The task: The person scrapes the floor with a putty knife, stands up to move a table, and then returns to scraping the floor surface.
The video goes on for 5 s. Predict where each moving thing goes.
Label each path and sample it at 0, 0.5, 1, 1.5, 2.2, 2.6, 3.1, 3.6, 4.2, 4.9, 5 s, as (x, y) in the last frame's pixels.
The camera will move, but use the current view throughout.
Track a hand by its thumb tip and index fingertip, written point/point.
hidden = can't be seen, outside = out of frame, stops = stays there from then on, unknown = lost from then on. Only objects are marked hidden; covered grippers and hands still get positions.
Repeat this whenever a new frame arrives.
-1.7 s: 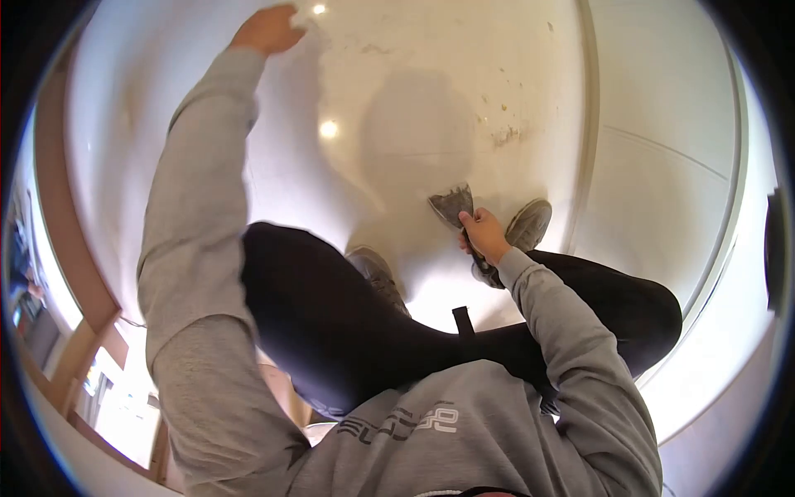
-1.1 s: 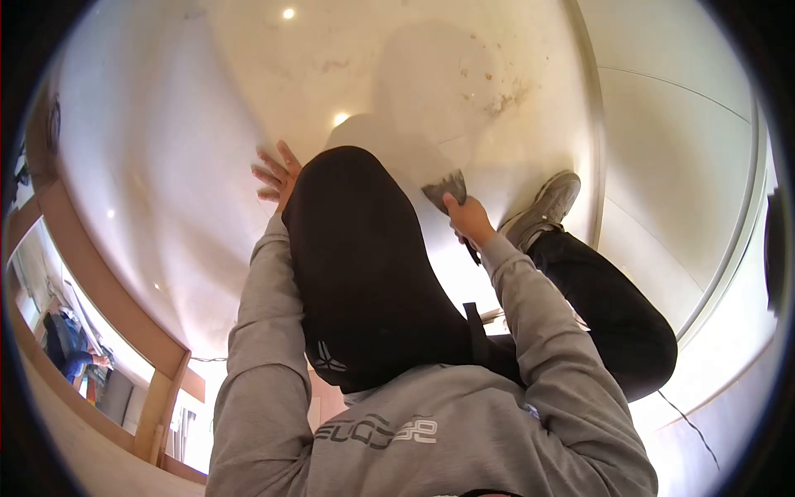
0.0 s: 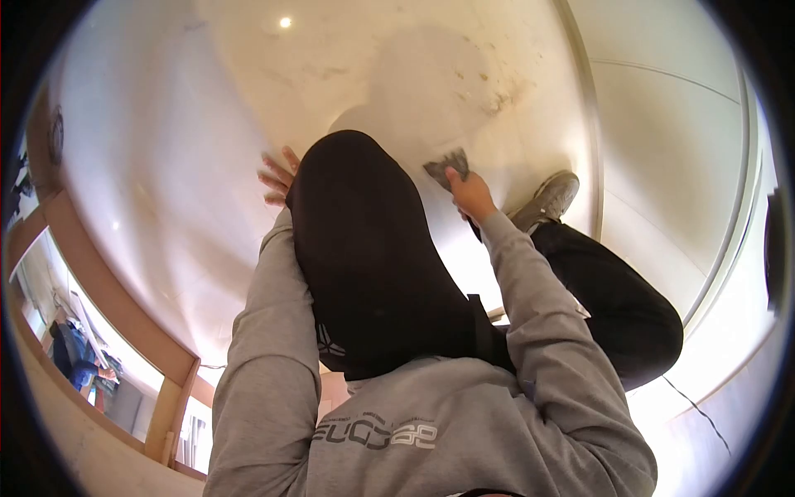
putty knife with black handle: (456, 184) (457, 167) (406, 126) (369, 100) (443, 102) (479, 140) (442, 126) (430, 93) (500, 125) (489, 152) (485, 149)
left hand: (296, 154)/(281, 145) (319, 163)/(283, 148) (329, 170)/(280, 151) (327, 170)/(278, 153) (321, 167)/(281, 153) unknown
right hand: (447, 171)/(454, 191) (442, 153)/(458, 167) (395, 122)/(418, 130) (354, 94)/(381, 117) (428, 93)/(451, 110) (468, 133)/(489, 137) (432, 120)/(450, 129) (421, 89)/(444, 97) (491, 118)/(509, 128) (480, 158)/(490, 130) (475, 158)/(484, 132)

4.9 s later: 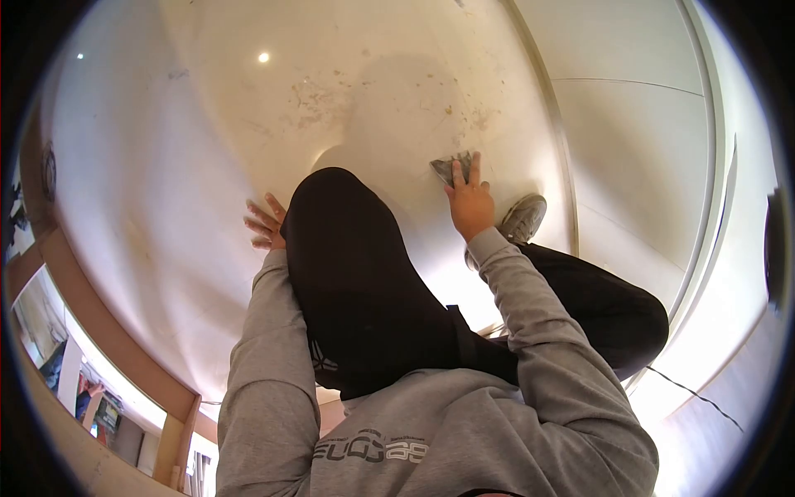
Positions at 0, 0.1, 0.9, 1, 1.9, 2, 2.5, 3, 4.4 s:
putty knife with black handle: (458, 181) (454, 179) (451, 170) (459, 151) (457, 154) (457, 153) (441, 137) (424, 148) (448, 118)
right hand: (450, 188)/(457, 160) (446, 189)/(452, 163) (441, 168)/(452, 152) (447, 161)/(458, 145) (446, 158)/(457, 141) (447, 159)/(455, 146) (430, 145)/(435, 127) (418, 160)/(420, 142) (442, 128)/(443, 112)

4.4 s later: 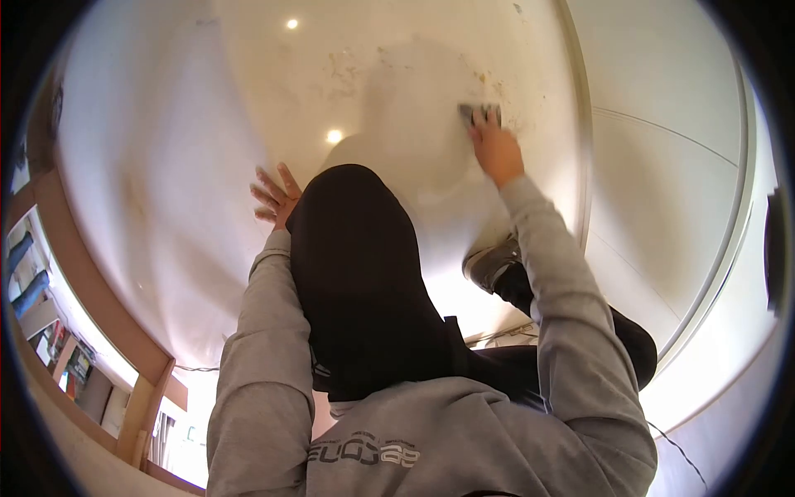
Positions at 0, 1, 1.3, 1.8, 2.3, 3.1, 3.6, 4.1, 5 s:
putty knife with black handle: (482, 123) (517, 144) (515, 140) (514, 153) (517, 144) (504, 147) (510, 152) (512, 150) (468, 65)
right hand: (474, 132)/(478, 116) (509, 155)/(510, 141) (509, 146)/(509, 134) (505, 169)/(511, 158) (506, 152)/(512, 160) (499, 144)/(503, 157) (505, 157)/(511, 161) (506, 152)/(513, 157) (479, 84)/(465, 66)

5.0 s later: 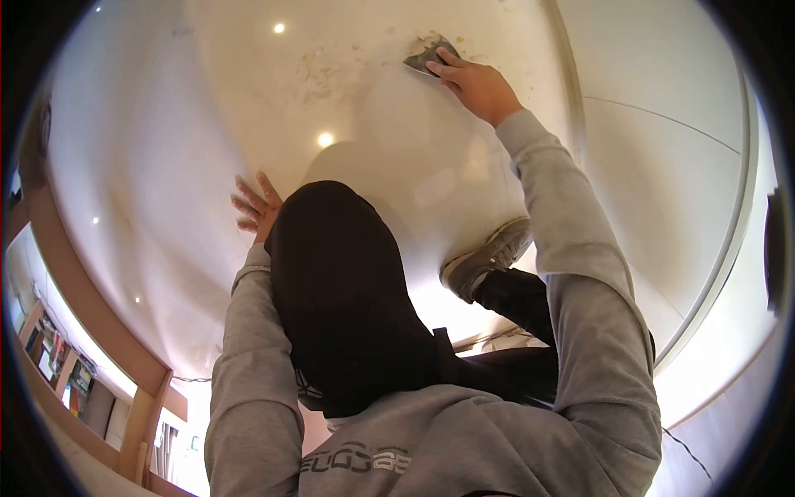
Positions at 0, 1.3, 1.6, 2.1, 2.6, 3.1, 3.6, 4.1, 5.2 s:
putty knife with black handle: (440, 63) (531, 140) (528, 142) (522, 149) (518, 150) (524, 150) (515, 144) (518, 128) (515, 132)
right hand: (451, 83)/(436, 65) (529, 134)/(538, 121) (525, 140)/(536, 128) (519, 139)/(531, 131) (515, 133)/(525, 129) (522, 151)/(542, 126) (507, 151)/(515, 135) (509, 130)/(519, 120) (506, 130)/(513, 131)

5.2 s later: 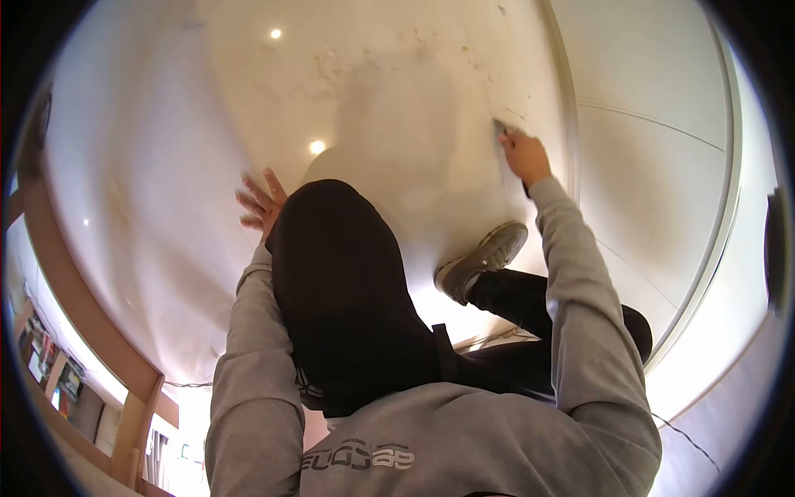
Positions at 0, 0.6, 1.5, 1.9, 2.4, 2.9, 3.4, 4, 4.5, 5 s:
putty knife with black handle: (509, 139) (485, 107) (468, 81) (520, 130) (552, 168) (551, 147) (559, 146) (560, 146) (559, 141) (537, 159)
left hand: (302, 190)/(263, 171) (309, 195)/(267, 171) (310, 197)/(266, 170) (308, 196)/(263, 172) (299, 214)/(264, 172) (312, 201)/(263, 170) (312, 200)/(262, 172) (311, 198)/(264, 168) (308, 200)/(265, 170) (316, 200)/(264, 171)
right hand: (501, 137)/(507, 139) (479, 119)/(481, 101) (485, 93)/(462, 80) (519, 139)/(525, 126) (545, 173)/(555, 165) (544, 148)/(550, 155) (553, 140)/(553, 160) (551, 143)/(554, 163) (547, 145)/(545, 154) (534, 165)/(539, 162)

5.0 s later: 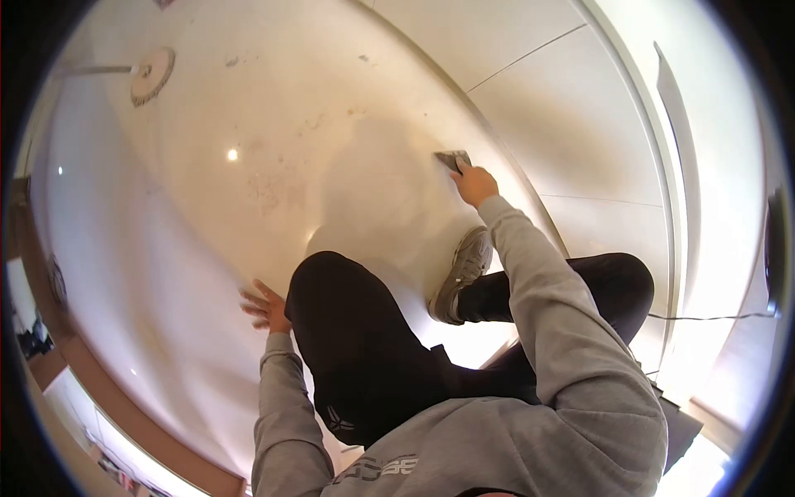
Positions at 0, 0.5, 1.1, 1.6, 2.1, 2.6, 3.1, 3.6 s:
putty knife with black handle: (457, 165) (494, 151) (418, 116) (472, 142) (441, 150) (412, 158) stops
right hand: (455, 173)/(463, 167) (494, 165)/(491, 145) (433, 132)/(420, 110) (482, 156)/(472, 139) (434, 161)/(426, 147) (435, 171)/(410, 150) (434, 173)/(411, 148) (414, 166)/(407, 152)

